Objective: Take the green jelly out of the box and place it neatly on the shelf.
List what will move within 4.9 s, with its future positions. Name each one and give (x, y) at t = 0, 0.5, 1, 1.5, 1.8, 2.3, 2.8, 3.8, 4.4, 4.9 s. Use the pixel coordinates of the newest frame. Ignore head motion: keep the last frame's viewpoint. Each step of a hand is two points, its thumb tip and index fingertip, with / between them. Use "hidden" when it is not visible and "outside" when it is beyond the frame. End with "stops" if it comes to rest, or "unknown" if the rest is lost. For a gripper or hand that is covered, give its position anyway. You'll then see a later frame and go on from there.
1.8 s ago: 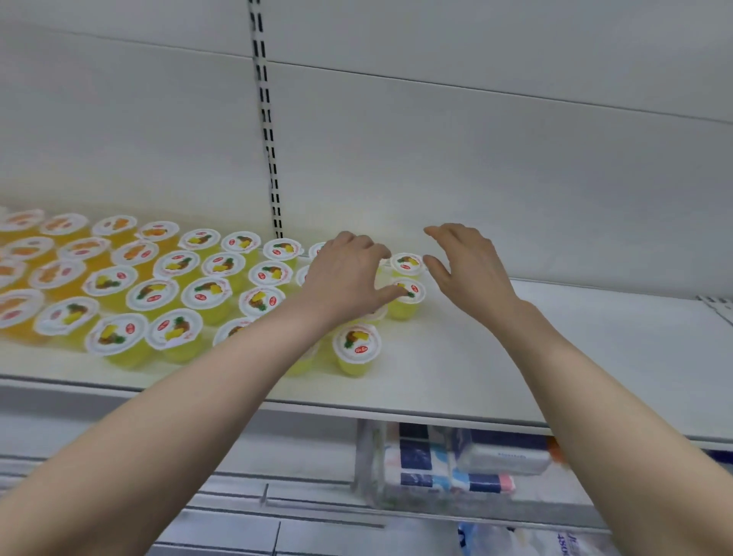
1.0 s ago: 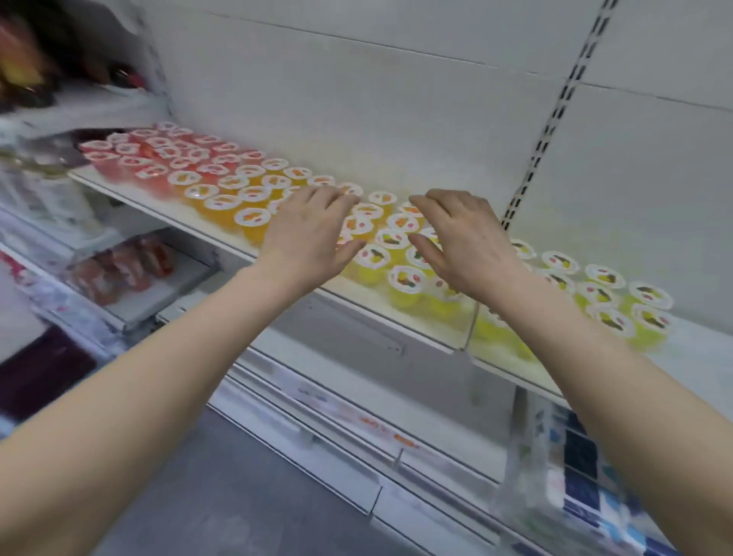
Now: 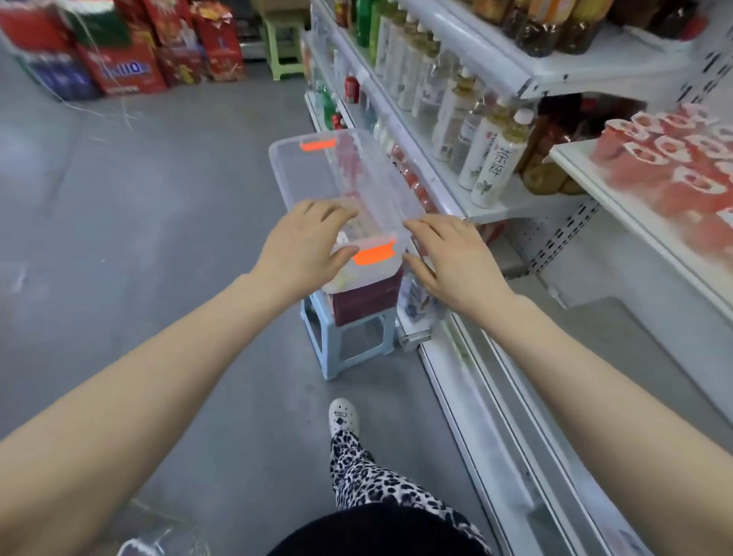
green jelly cup: hidden (334, 277) (334, 277) (334, 277) (336, 283) (354, 240) (356, 230) (391, 203) (516, 374) outside
green jelly cup: hidden (327, 268) (327, 268) (327, 268) (330, 262) (333, 253) (359, 250) (388, 230) (546, 555) hidden
left hand: (351, 248)/(346, 212) (315, 180)/(322, 164) (326, 184)/(342, 178) (332, 237)/(350, 243) (319, 268)/(332, 282) (341, 229)/(367, 235) (349, 221)/(361, 220) (360, 199)/(390, 185) (456, 373)/(526, 358) outside
right hand: (411, 254)/(415, 227) (348, 192)/(358, 182) (326, 222)/(343, 217) (344, 220)/(357, 230) (346, 232)/(362, 234) (336, 235)/(353, 247) (345, 232)/(363, 243) (375, 211)/(399, 224) (521, 488)/outside unknown

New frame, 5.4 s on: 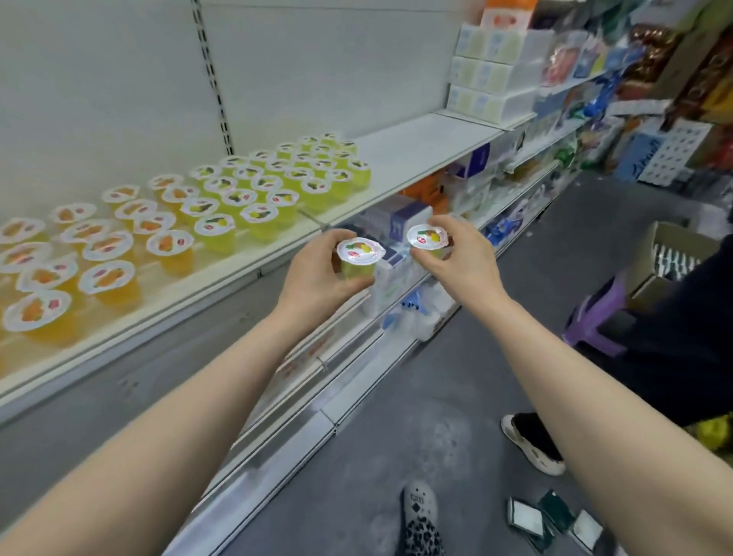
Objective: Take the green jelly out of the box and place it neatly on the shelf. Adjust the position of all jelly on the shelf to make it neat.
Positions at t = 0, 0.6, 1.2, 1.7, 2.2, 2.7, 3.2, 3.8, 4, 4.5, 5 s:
green jelly cup: (360, 257) (375, 180) (341, 147) (374, 146) (374, 167) (371, 167) (376, 166) (378, 172) stops
green jelly cup: (427, 241) (411, 146) (371, 146) (373, 144) (375, 141) (375, 141) (375, 141) (358, 150) stops
green jelly cup: hidden hidden (371, 155) (367, 160) (363, 164) (360, 167) (369, 168) stops
left hand: (375, 279)/(361, 241) (394, 189)/(373, 161) (362, 151)/(340, 128) (393, 146)/(374, 126) (395, 169)/(371, 149) (371, 174)/(353, 169) (384, 163)/(361, 166) (356, 152)/(332, 148) (354, 152)/(332, 148) (333, 129)/(318, 123) (321, 134)/(305, 128)
right hand: (413, 248)/(427, 224) (399, 158)/(401, 146) (362, 155)/(363, 147) (380, 126)/(370, 124) (378, 128)/(368, 125) (387, 170)/(379, 157) (392, 157)/(382, 154) (361, 147)/(360, 143) (360, 151)/(360, 143) (341, 124)/(341, 120) (324, 134)/(326, 132)

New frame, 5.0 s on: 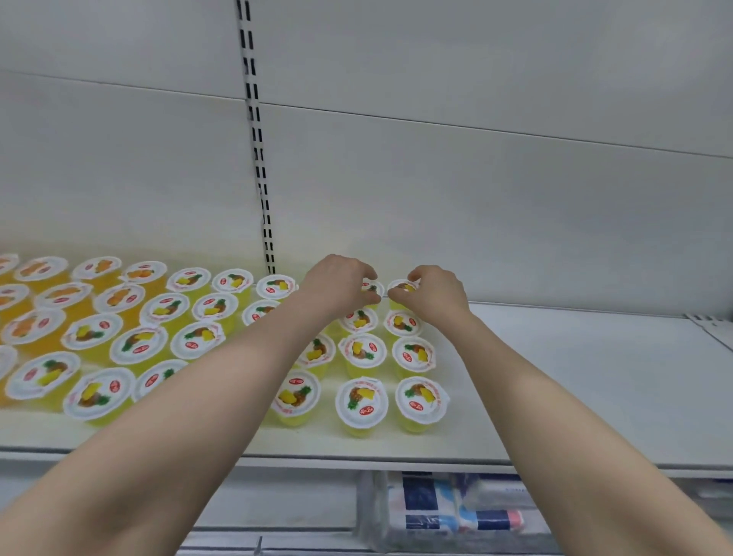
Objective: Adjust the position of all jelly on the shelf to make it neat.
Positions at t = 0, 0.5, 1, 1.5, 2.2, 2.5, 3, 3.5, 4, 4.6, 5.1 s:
left hand: (380, 291)/(374, 272) (375, 288)/(370, 280) (372, 311)/(365, 305) (295, 281)/(295, 268) (284, 282)/(285, 268) (276, 288)/(273, 277) (280, 311)/(275, 292) (270, 311)/(273, 302) (255, 351)/(261, 346) (250, 416)/(248, 371) (162, 423)/(157, 352)
right hand: (393, 291)/(411, 286) (387, 320)/(408, 309) (392, 321)/(410, 307) (369, 278)/(376, 266) (306, 283)/(327, 273) (298, 303)/(315, 293) (301, 313)/(319, 302) (302, 333)/(320, 329) (295, 347)/(310, 345) (281, 415)/(304, 375) (230, 394)/(256, 356)

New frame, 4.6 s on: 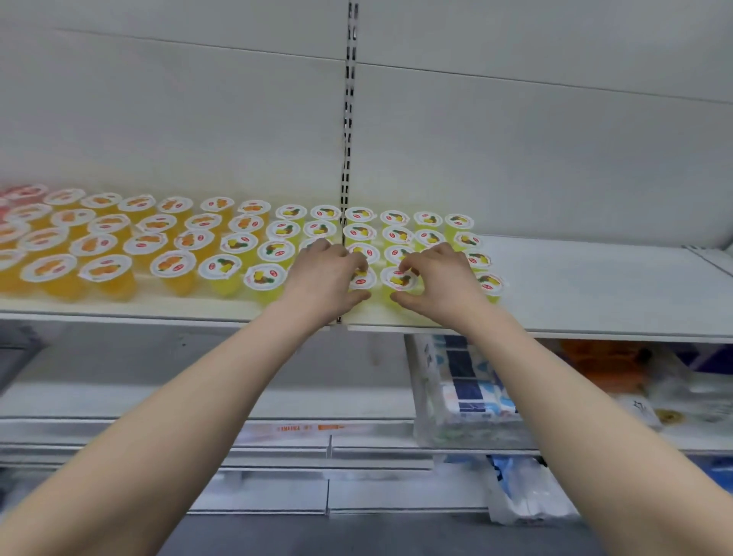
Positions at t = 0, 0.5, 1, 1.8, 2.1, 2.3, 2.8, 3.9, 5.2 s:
left hand: (371, 292)/(363, 265) (313, 295)/(303, 248) (274, 299)/(268, 262) (274, 273)/(263, 257) (286, 255)/(276, 239) (284, 250)/(275, 240) (290, 204)/(290, 193) (296, 228)/(299, 211) (268, 244)/(278, 232)
right hand: (392, 293)/(403, 269) (361, 274)/(371, 252) (290, 289)/(306, 265) (303, 247)/(319, 242) (302, 255)/(317, 242) (297, 247)/(316, 244) (321, 210)/(333, 202) (302, 224)/(322, 217) (298, 250)/(319, 244)

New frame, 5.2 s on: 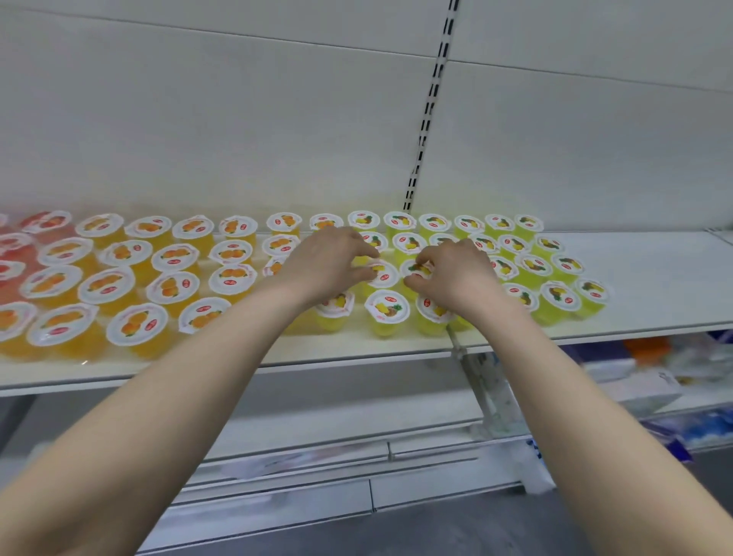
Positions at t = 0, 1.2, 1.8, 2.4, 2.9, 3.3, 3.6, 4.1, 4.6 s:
left hand: (378, 269)/(378, 253) (287, 269)/(277, 254) (296, 276)/(283, 260) (300, 245)/(281, 232) (222, 222)/(214, 216) (193, 223)/(192, 210) (205, 228)/(205, 212) (175, 257)/(187, 238) (174, 250)/(185, 234)
right hand: (407, 273)/(417, 262) (332, 272)/(348, 260) (312, 265)/(334, 261) (314, 245)/(325, 236) (294, 211)/(303, 205) (222, 222)/(247, 216) (221, 222)/(249, 216) (208, 251)/(234, 237) (218, 245)/(237, 237)

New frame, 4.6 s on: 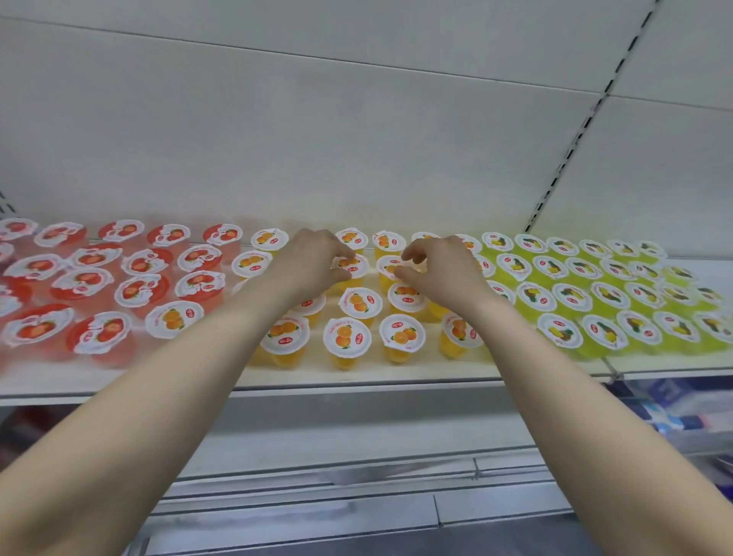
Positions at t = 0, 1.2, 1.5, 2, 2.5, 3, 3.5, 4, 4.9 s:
left hand: (352, 268)/(354, 252) (364, 358)/(355, 312) (377, 363)/(359, 311) (430, 293)/(412, 276) (421, 300)/(405, 283) (339, 287)/(331, 279) (299, 364)/(277, 313) (316, 362)/(297, 323) (272, 233)/(264, 223)
right hand: (395, 265)/(403, 256) (409, 351)/(420, 322) (424, 361)/(433, 307) (452, 344)/(455, 320) (446, 349)/(454, 322) (422, 292)/(423, 279) (323, 358)/(341, 318) (334, 358)/(348, 317) (293, 239)/(310, 227)

